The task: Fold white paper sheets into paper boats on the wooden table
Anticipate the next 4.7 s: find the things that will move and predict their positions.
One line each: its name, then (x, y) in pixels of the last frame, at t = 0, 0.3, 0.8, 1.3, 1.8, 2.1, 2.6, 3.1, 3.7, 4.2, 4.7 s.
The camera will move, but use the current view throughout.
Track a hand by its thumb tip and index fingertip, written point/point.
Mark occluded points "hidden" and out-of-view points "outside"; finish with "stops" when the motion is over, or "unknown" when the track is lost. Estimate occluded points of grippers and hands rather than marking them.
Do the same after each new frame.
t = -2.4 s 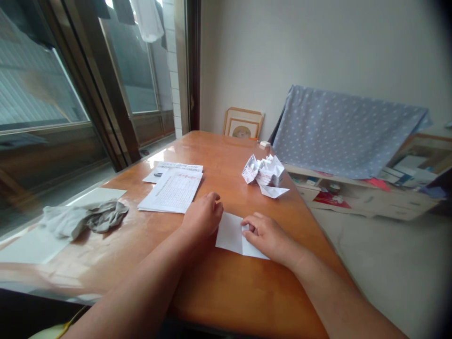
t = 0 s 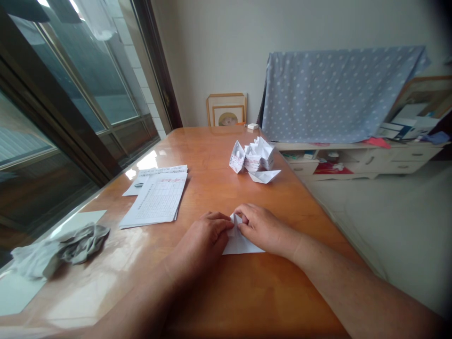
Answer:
left hand: (225, 233)/(240, 230) (227, 233)/(241, 234) (225, 235)/(238, 235) (230, 234)/(237, 228) (217, 219)/(220, 213) (212, 218)/(213, 217) (221, 228)/(225, 233) (228, 238)/(229, 244) (227, 240)/(230, 243) (228, 242)/(229, 247) (231, 247)/(232, 247)

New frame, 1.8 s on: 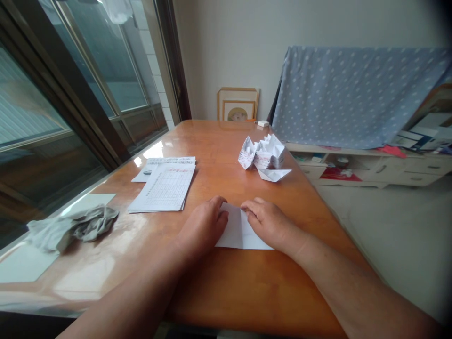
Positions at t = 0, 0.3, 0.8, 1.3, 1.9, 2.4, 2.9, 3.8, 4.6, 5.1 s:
left hand: (224, 212)/(228, 206) (219, 210)/(220, 209) (229, 221)/(232, 226) (235, 231)/(235, 238) (233, 233)/(236, 237) (234, 235)/(234, 241) (237, 240)/(238, 240) (240, 245)/(244, 238) (226, 234)/(239, 225) (234, 222)/(237, 219)
right hand: (249, 213)/(241, 212) (248, 214)/(240, 214) (248, 215)/(240, 216) (250, 214)/(244, 215) (246, 217)/(243, 216) (247, 217)/(244, 216) (248, 218)/(245, 215) (250, 214)/(237, 208) (240, 227)/(239, 221) (241, 227)/(242, 220)

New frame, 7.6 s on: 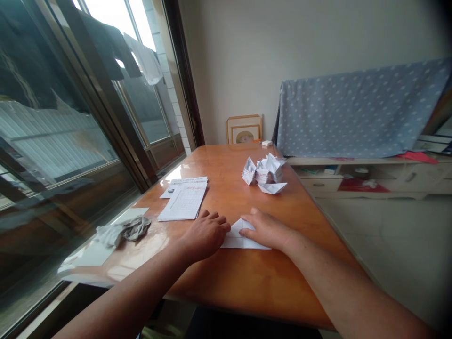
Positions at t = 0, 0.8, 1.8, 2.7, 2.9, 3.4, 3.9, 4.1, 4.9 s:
white paper sheet: (239, 236) (238, 237) (245, 236) (239, 228) stops
left hand: (225, 235)/(226, 236) (217, 240)/(224, 240) (240, 226)/(238, 221) (230, 223)/(241, 226) (231, 225)/(242, 227) (237, 243)/(243, 228) (230, 233)/(240, 230) (227, 233)/(237, 228) (223, 224)/(230, 221)
right hand: (241, 232)/(243, 225) (241, 232)/(243, 226) (252, 219)/(244, 216) (250, 240)/(241, 220) (252, 239)/(241, 221) (252, 229)/(247, 231) (257, 233)/(253, 230) (261, 229)/(259, 232) (252, 221)/(258, 224)

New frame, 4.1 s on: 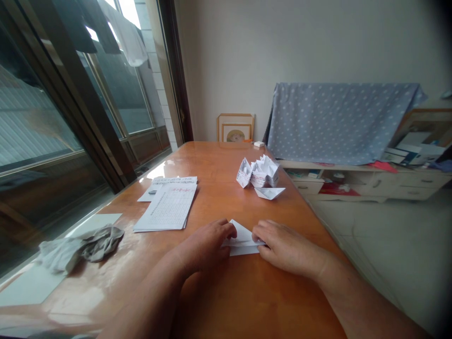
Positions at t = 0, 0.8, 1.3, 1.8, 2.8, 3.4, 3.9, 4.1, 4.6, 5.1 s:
white paper sheet: (242, 239) (237, 240) (239, 240) (243, 240) (242, 242) (231, 243) (236, 243) (231, 239) (234, 241) (237, 242)
left hand: (223, 249)/(235, 242) (217, 237)/(225, 232) (229, 239)/(232, 243) (229, 239)/(231, 240) (227, 240)/(231, 241) (226, 235)/(229, 242) (228, 233)/(228, 240) (228, 232)/(228, 238) (229, 237)/(221, 230) (228, 235)/(225, 235)
right hand: (263, 243)/(260, 247) (251, 232)/(257, 236) (251, 233)/(257, 235) (262, 227)/(263, 229) (253, 261)/(257, 240) (208, 277)/(224, 252) (187, 286)/(199, 246) (211, 269)/(216, 255) (249, 259)/(244, 246) (259, 250)/(262, 224)

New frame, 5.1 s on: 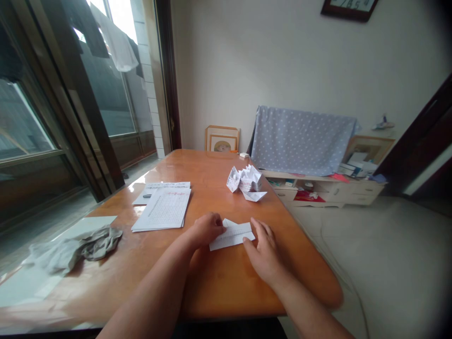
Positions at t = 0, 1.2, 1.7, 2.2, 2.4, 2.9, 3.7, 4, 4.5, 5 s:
white paper sheet: (232, 234) (239, 225) (239, 226) (238, 230) (240, 234) (243, 233) (247, 232) (246, 232) stops
left hand: (224, 229)/(221, 229) (234, 223)/(231, 209) (235, 221)/(232, 217) (234, 233)/(236, 224) (235, 249)/(238, 239) (231, 236)/(234, 237) (238, 239)/(245, 244) (237, 240)/(246, 245) (233, 233)/(238, 235) (228, 234)/(232, 233)
right hand: (249, 238)/(251, 219) (243, 222)/(241, 219) (240, 224)/(237, 218) (250, 236)/(245, 237) (249, 244)/(245, 245) (258, 235)/(258, 242) (257, 234)/(260, 237) stops

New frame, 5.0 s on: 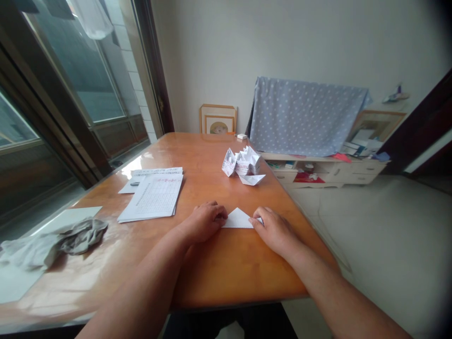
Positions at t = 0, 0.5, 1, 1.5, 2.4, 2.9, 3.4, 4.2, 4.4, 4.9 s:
left hand: (221, 221)/(225, 220) (227, 221)/(237, 222) (234, 227)/(245, 234) (234, 229)/(244, 236) (231, 228)/(242, 233) (228, 218)/(235, 213) (227, 212)/(232, 209) (229, 210)/(233, 215) (229, 213)/(233, 219) (235, 225)/(235, 215)
right hand: (254, 219)/(257, 222) (254, 220)/(257, 222) (255, 219)/(258, 221) (263, 226)/(257, 218) (258, 240)/(257, 225) (232, 247)/(235, 235) (211, 250)/(213, 229) (241, 243)/(245, 235) (259, 241)/(261, 235) (256, 201)/(257, 211)

